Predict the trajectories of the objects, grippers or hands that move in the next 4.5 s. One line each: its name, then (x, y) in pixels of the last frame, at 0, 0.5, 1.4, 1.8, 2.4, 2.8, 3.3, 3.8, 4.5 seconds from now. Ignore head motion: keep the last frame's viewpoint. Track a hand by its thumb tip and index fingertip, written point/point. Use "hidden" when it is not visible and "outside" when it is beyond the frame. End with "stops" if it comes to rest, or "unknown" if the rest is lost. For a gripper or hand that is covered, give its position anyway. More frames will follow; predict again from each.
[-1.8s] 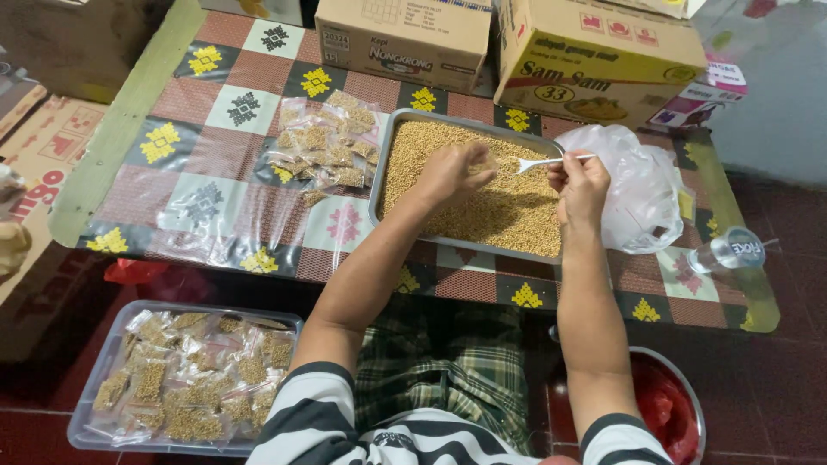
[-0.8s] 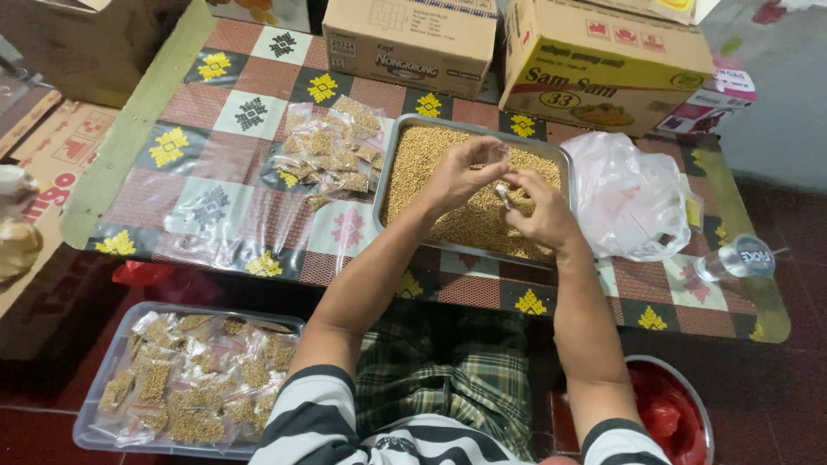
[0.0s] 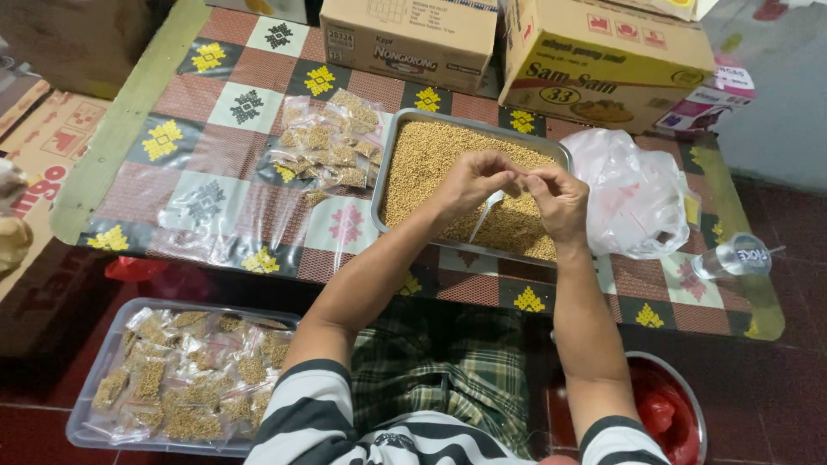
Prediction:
small clear zip bag: (514, 183) (513, 194) (403, 128) (376, 114) hidden hidden hidden hidden hidden
small clear zip bag: hidden hidden hidden hidden hidden hidden (589, 188) (520, 186) (502, 169)
left hand: (515, 176)/(519, 174) (519, 191)/(523, 186) (408, 115)/(409, 113) (382, 107)/(382, 97) (431, 129)/(431, 126) (460, 148)/(460, 143) (507, 177)/(512, 173) (511, 191)/(514, 189) (490, 154)/(494, 152)
right hand: (526, 176)/(526, 174) (523, 180)/(521, 181) (531, 179)/(527, 168) (670, 171)/(650, 168) (635, 193)/(627, 195) (657, 171)/(652, 181) (622, 165)/(608, 170) (525, 177)/(523, 183) (537, 174)/(531, 169)

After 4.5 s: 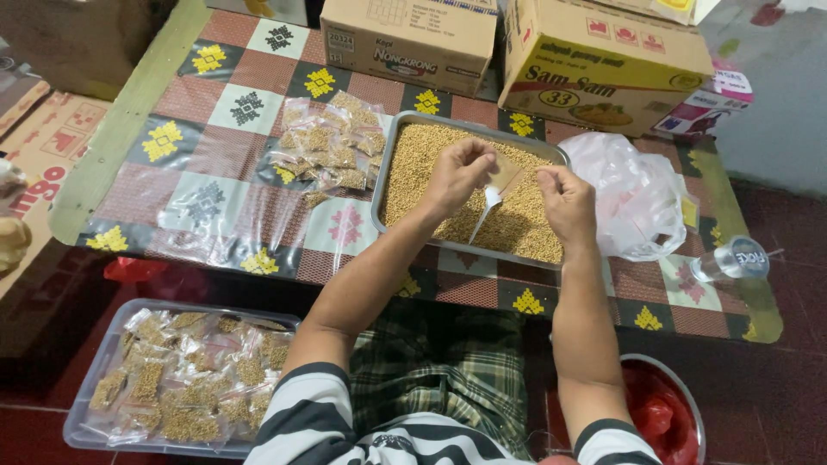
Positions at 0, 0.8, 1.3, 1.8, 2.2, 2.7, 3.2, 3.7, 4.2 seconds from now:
white plastic spoon: (485, 212) (485, 212) (485, 212) (485, 212) (485, 212) (485, 212) (485, 212) (485, 212) (518, 188)
small clear zip bag: (503, 172) (510, 192) (518, 186) (517, 187) (516, 191) (509, 189) (504, 189) (488, 160) (483, 148)
left hand: (490, 157)/(494, 155) (513, 193)/(513, 186) (509, 176)/(504, 196) (513, 181)/(512, 190) (512, 177)/(504, 201) (524, 204)/(520, 188) (518, 204)/(514, 186) (503, 168)/(495, 150) (495, 159)/(486, 138)
right hand: (537, 177)/(532, 172) (506, 199)/(504, 195) (531, 186)/(525, 183) (521, 185)/(518, 194) (524, 197)/(519, 191) (520, 197)/(515, 199) (522, 195)/(512, 201) (499, 230)/(498, 221) (533, 171)/(521, 178)

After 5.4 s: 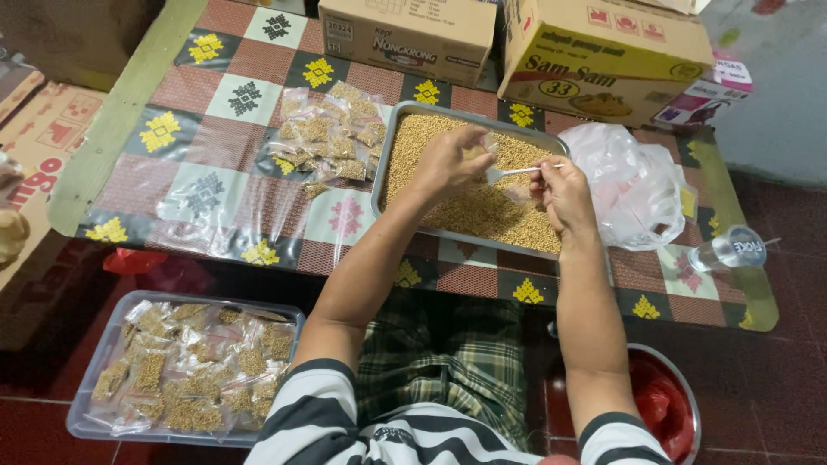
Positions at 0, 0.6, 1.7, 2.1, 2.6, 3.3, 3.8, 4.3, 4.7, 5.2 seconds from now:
white plastic spoon: (519, 171) (526, 162) (496, 186) (534, 153) (524, 159) (481, 206) stops
small clear zip bag: (483, 150) (484, 165) (473, 159) (472, 158) (472, 153) (510, 173) (512, 174) (510, 184) (508, 180) (509, 189)
left hand: (493, 160)/(484, 137) (481, 182)/(477, 167) (479, 173)/(474, 148) (476, 176)/(472, 153) (478, 168)/(474, 146) (504, 173)/(526, 157) (507, 173)/(523, 159) (514, 191)/(514, 187) (509, 186)/(511, 185) (510, 193)/(510, 195)
right hand: (547, 161)/(542, 160) (565, 153)/(560, 154) (523, 177)/(516, 177) (582, 152)/(577, 152) (551, 169)/(546, 170) (502, 175)/(518, 161) (514, 174)/(519, 170) (512, 181)/(515, 179) stops

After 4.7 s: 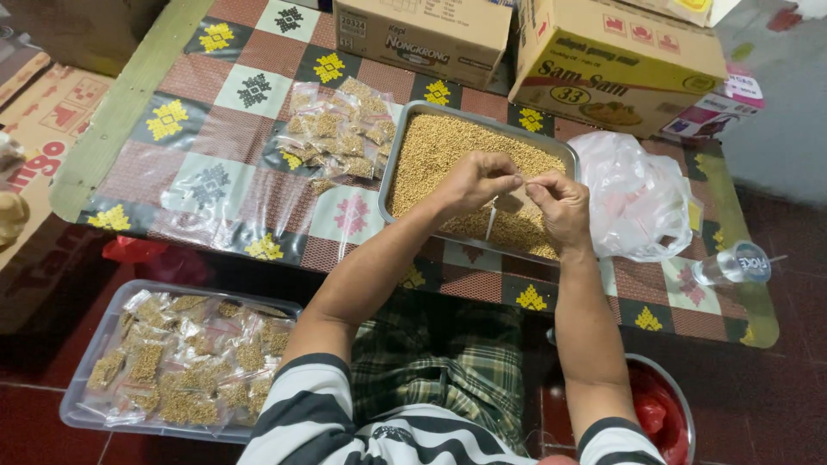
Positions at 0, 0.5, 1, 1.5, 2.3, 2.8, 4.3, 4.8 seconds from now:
small clear zip bag: (521, 185) (521, 194) (489, 151) (387, 105) hidden hidden hidden hidden
small clear zip bag: (512, 203) (512, 203) (512, 203) (529, 194) (527, 182) (532, 182) (523, 193) (498, 151)
left hand: (522, 191)/(524, 190) (522, 198)/(522, 200) (486, 144)/(489, 144) (389, 105)/(389, 92) (514, 182)/(517, 179) (515, 185)/(515, 188) (518, 203)/(513, 199) (506, 156)/(503, 144)
right hand: (526, 185)/(527, 184) (523, 187)/(524, 189) (539, 173)/(538, 162) (530, 201)/(535, 201) (524, 185)/(518, 177) (537, 178)/(531, 171) (514, 201)/(510, 201) (504, 224)/(500, 216)

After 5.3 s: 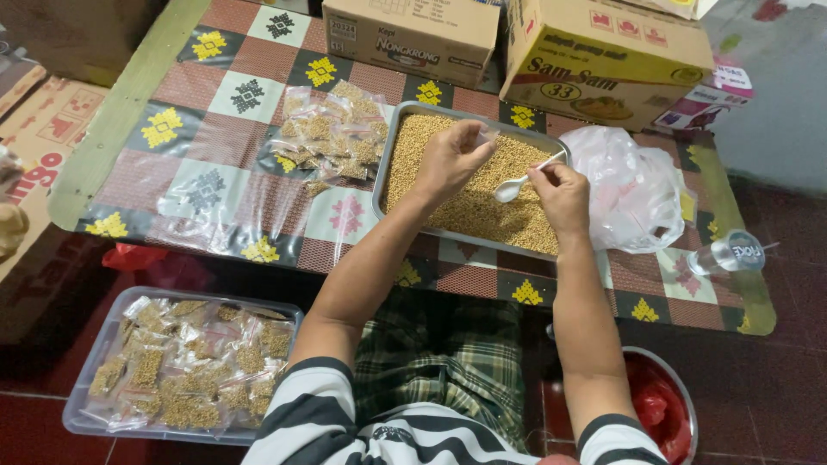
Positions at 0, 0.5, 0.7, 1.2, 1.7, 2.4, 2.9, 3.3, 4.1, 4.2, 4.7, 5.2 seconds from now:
white plastic spoon: (525, 178) (525, 186) (542, 169) (543, 166) (513, 188) (537, 165) (497, 202) stops
small clear zip bag: (483, 139) (486, 150) (487, 166) (491, 178) (491, 167) (488, 175) (495, 152) (518, 183) (519, 185) (519, 189) (502, 174) (371, 124)
left hand: (492, 148)/(489, 136) (495, 163)/(490, 145) (497, 177)/(492, 161) (495, 194)/(495, 173) (489, 181)/(489, 162) (486, 186)/(486, 169) (497, 163)/(503, 151) (508, 180)/(532, 161) (513, 182)/(516, 180) (514, 183)/(519, 181) (506, 166)/(511, 166) (378, 128)/(379, 130)
right hand: (523, 176)/(528, 174) (527, 178)/(529, 177) (556, 159)/(558, 158) (555, 160)/(553, 159) (523, 181)/(517, 179) (556, 163)/(548, 164) (518, 187)/(500, 182) (517, 178)/(517, 173) (521, 175)/(522, 178) (522, 177)/(522, 182) (519, 178)/(517, 177) (539, 179)/(533, 174)

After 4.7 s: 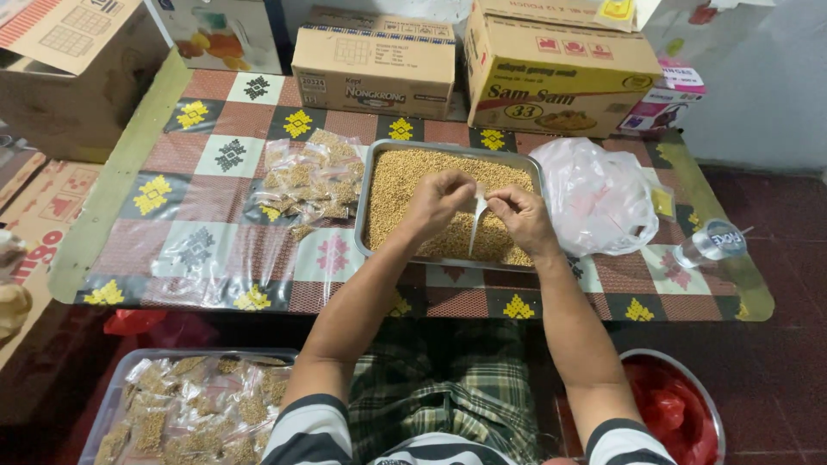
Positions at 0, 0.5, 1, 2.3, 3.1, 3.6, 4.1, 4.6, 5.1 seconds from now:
small clear zip bag: (472, 198) (347, 166) hidden hidden hidden hidden hidden hidden hidden
small clear zip bag: hidden hidden hidden hidden (627, 173) (494, 172) (487, 173) (485, 188) (489, 188)
left hand: (474, 190)/(479, 189) (354, 169)/(355, 171) (411, 168)/(411, 162) (456, 176)/(460, 175) (456, 177)/(459, 181) (473, 172)/(485, 174) (480, 179)/(482, 176) (491, 185)/(472, 199) (487, 185)/(484, 187)
right hand: (488, 199)/(486, 199) (512, 197)/(506, 193) (624, 190)/(613, 194) (578, 206)/(585, 201) (635, 164)/(637, 163) (496, 176)/(496, 177) (498, 181)/(503, 168) (484, 195)/(491, 174) (491, 184)/(497, 172)

